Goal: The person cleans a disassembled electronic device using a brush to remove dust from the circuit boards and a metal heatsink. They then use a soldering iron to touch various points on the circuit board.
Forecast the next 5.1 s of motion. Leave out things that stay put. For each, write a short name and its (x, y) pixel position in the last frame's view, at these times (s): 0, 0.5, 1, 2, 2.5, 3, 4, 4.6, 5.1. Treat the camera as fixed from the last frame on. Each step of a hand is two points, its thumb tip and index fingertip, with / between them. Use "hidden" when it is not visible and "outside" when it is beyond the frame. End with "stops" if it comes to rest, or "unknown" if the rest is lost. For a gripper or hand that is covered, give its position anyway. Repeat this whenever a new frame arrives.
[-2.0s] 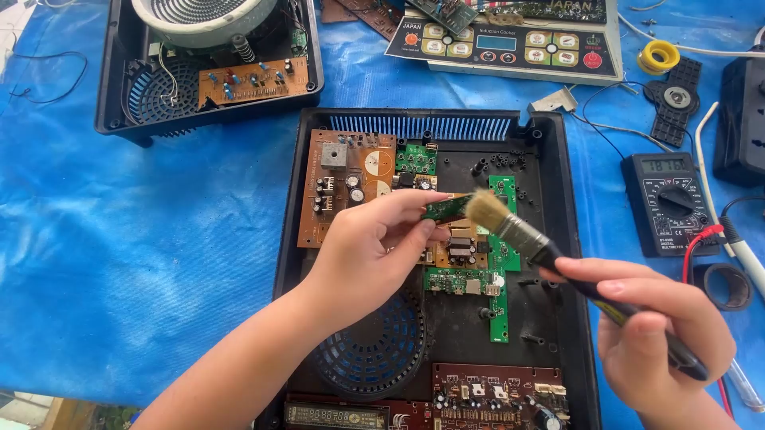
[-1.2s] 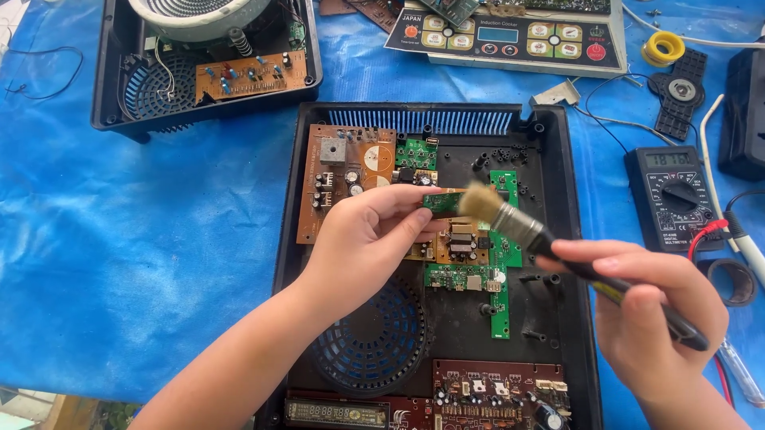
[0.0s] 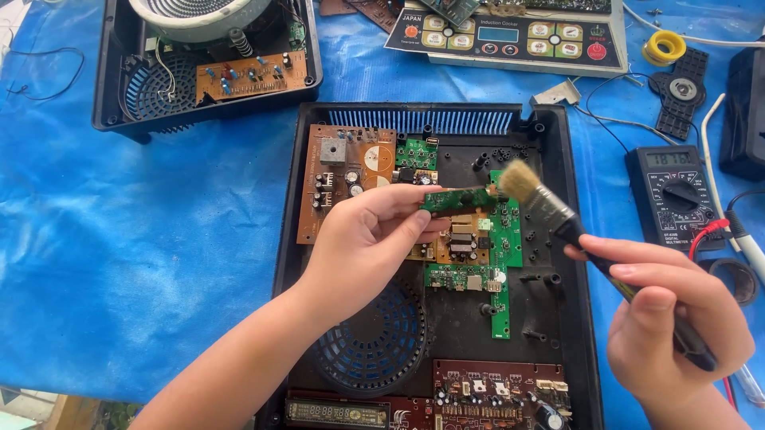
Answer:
paintbrush with black handle: (586, 247) (579, 227) (568, 233) (579, 239) (580, 235) (582, 236) (534, 249) (527, 252) (515, 260)
small red-brown circuit board with green underside: (459, 202) (502, 276) (496, 279) (488, 260) (492, 265) (492, 267) (476, 284) (473, 287) (466, 296)
left hand: (426, 221)/(442, 191) (458, 265)/(483, 259) (465, 282)/(486, 274) (460, 281)/(477, 242) (463, 289)/(478, 255) (468, 282)/(478, 233) (468, 289)/(443, 281) (441, 289)/(439, 291) (441, 294)/(424, 295)
right hand: (652, 288)/(623, 273) (537, 290)/(541, 269) (524, 294)/(526, 280) (529, 283)/(525, 278) (522, 280)/(519, 267) (532, 282)/(525, 265) (504, 301)/(496, 281) (505, 300)/(492, 285) (496, 303)/(485, 292)

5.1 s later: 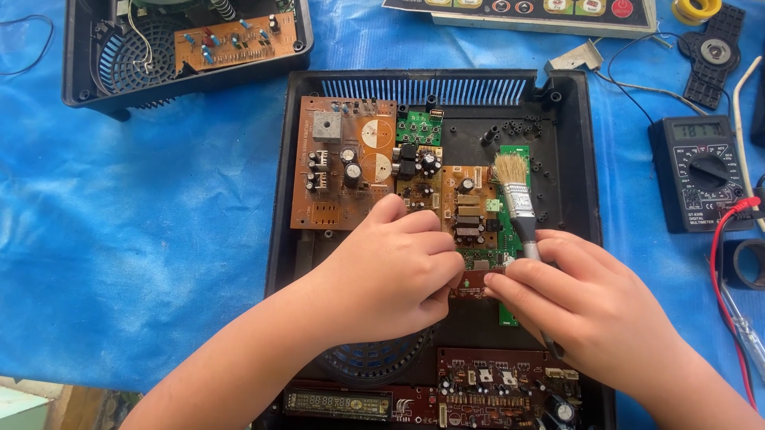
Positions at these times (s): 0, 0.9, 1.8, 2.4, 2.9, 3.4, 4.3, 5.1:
paintbrush with black handle: (528, 245) (565, 228) (575, 219) (572, 222) (563, 230) (566, 227) (659, 180) (724, 190)
small green circuit board with USB port: (480, 262) (481, 263) (481, 253) (481, 255) (477, 261) (478, 265) (467, 272) (467, 272)
left hand: (446, 282)/(429, 282) (451, 295)/(442, 280) (456, 291)/(449, 283) (455, 290)/(435, 295) (444, 256)/(430, 264) (445, 263)/(429, 268) (371, 179)/(407, 179) (257, 117)/(288, 122)
right hand: (507, 291)/(495, 280) (515, 282)/(511, 268) (516, 266)/(519, 256) (516, 269)/(516, 262) (517, 272)/(513, 268) (512, 277)/(520, 268) (589, 216)/(577, 199) (708, 151)/(694, 121)

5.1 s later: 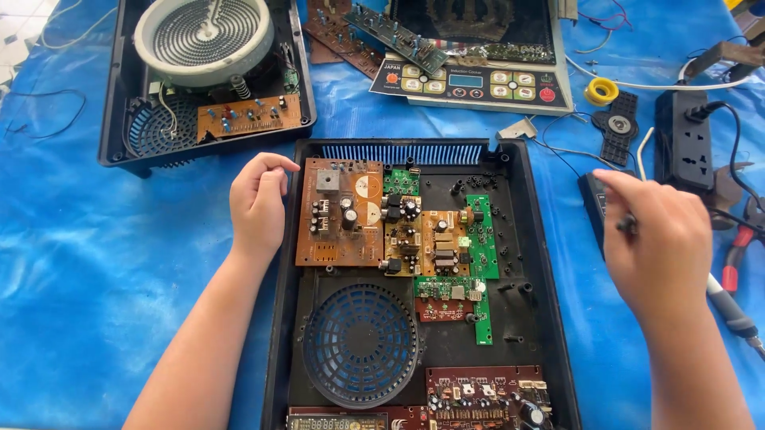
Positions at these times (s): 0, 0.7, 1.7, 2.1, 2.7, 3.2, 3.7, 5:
paintbrush with black handle: (626, 223) hidden (499, 338) (507, 304) (566, 323) (503, 297) (514, 290) (527, 300)
finned metal heatsink: (518, 129) (517, 133) (454, 285) (429, 291) (417, 266) (414, 251) (414, 254) (413, 261)
left hand: (273, 174)/(298, 177) (279, 173)/(302, 175) (442, 343)/(439, 252) (430, 318)/(435, 260) (415, 290)/(429, 243) (410, 292)/(416, 233) (411, 289)/(416, 236) (414, 292)/(414, 240)
right hand: (612, 196)/(599, 176) (534, 146)/(516, 116) (466, 302)/(470, 283) (446, 335)/(465, 318) (641, 308)/(637, 334) (560, 298)/(521, 309) (574, 293)/(535, 302) (593, 336)/(551, 326)

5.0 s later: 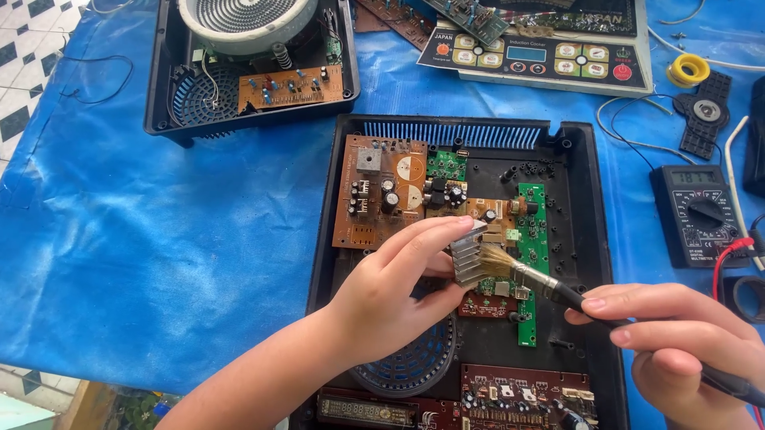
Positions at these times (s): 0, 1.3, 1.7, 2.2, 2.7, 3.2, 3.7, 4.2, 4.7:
paintbrush with black handle: (592, 307) (610, 299) (613, 298) (586, 303) (610, 285) (598, 297) (590, 286) (614, 270) (585, 294)
left hand: (462, 287)/(468, 232) (459, 288)/(470, 237) (464, 290)/(471, 239) (461, 290)/(472, 237) (459, 278)/(470, 232) (447, 267)/(463, 221) (463, 285)/(477, 236) (454, 282)/(472, 225) (457, 277)/(475, 228)
right hand: (678, 359)/(617, 338) (683, 323)/(634, 320) (742, 328)/(682, 331) (667, 329)/(612, 315) (709, 319)/(667, 290) (702, 324)/(646, 305) (671, 308)/(628, 283) (690, 298)/(642, 273) (658, 316)/(599, 299)

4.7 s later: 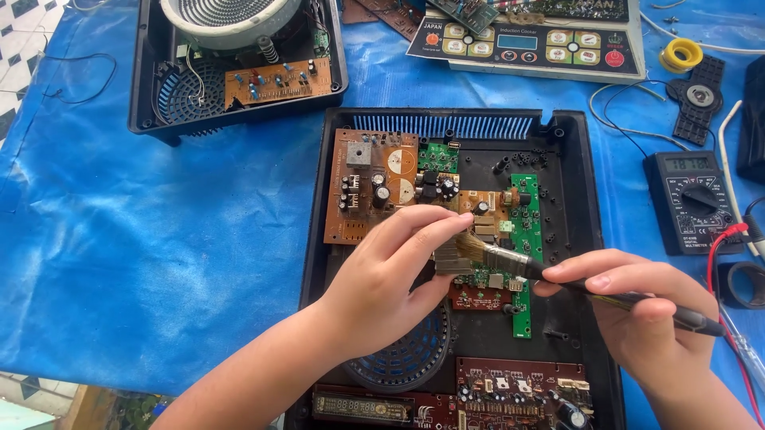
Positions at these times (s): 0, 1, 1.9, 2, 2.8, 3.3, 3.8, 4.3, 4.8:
paintbrush with black handle: (577, 284) (599, 270) (591, 303) (590, 289) (597, 272) (586, 284) (596, 305) (607, 311) (582, 285)
finned metal heatsink: (452, 254) (458, 253) (467, 251) (461, 250) (462, 253) (464, 254) (463, 247) (457, 263) (444, 254)
left hand: (449, 271)/(466, 221) (455, 283)/(458, 219) (462, 288)/(462, 239) (451, 276)/(459, 238) (453, 281)/(457, 230) (458, 284)/(458, 221) (460, 286)/(464, 216) (456, 289)/(464, 235) (449, 279)/(458, 220)
right hand: (651, 304)/(592, 289) (704, 264)/(628, 266) (676, 307)/(610, 302) (661, 299)/(605, 293) (632, 298)/(618, 291) (624, 326)/(608, 332) (658, 338)/(617, 330) (703, 332)/(629, 300) (656, 331)/(605, 314)

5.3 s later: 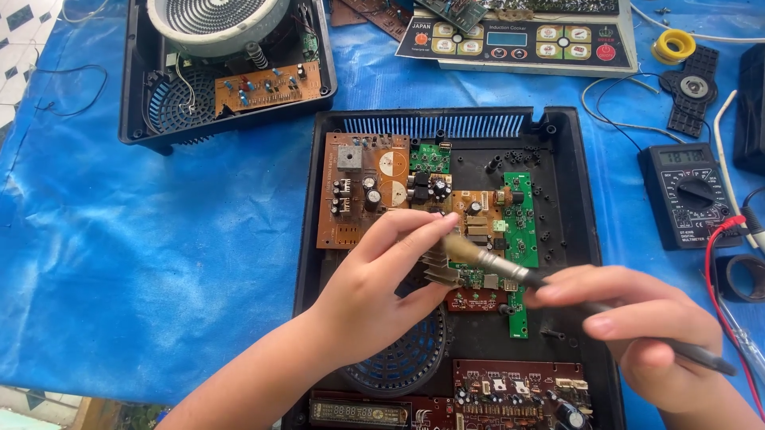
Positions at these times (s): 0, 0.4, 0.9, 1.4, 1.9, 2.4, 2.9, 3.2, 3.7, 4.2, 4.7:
paintbrush with black handle: (574, 299) (578, 322) (555, 297) (591, 283) (559, 286) (578, 287) (550, 300) (576, 293) (539, 314) (539, 307) (536, 307)
finned metal heatsink: (439, 260) (439, 255) (446, 261) (440, 253) (441, 260) (435, 251) (432, 248) (433, 244) (441, 250) (444, 257) (445, 257)
left hand: (445, 281)/(451, 217) (440, 283)/(448, 215) (444, 284)/(449, 225) (434, 275)/(442, 219) (435, 272)/(448, 224) (435, 266)/(438, 222) (425, 254)/(438, 221) (430, 262)/(431, 213) (431, 275)/(442, 222) (434, 281)/(452, 224) (440, 287)/(449, 222)
right hand: (654, 350)/(591, 330) (700, 347)/(588, 340) (631, 334)/(563, 318) (690, 300)/(608, 289) (617, 309)/(569, 283) (655, 304)/(605, 275) (590, 330)/(548, 308) (642, 347)/(614, 330) (622, 358)/(566, 368) (630, 335)/(570, 358) (617, 332)/(567, 356)

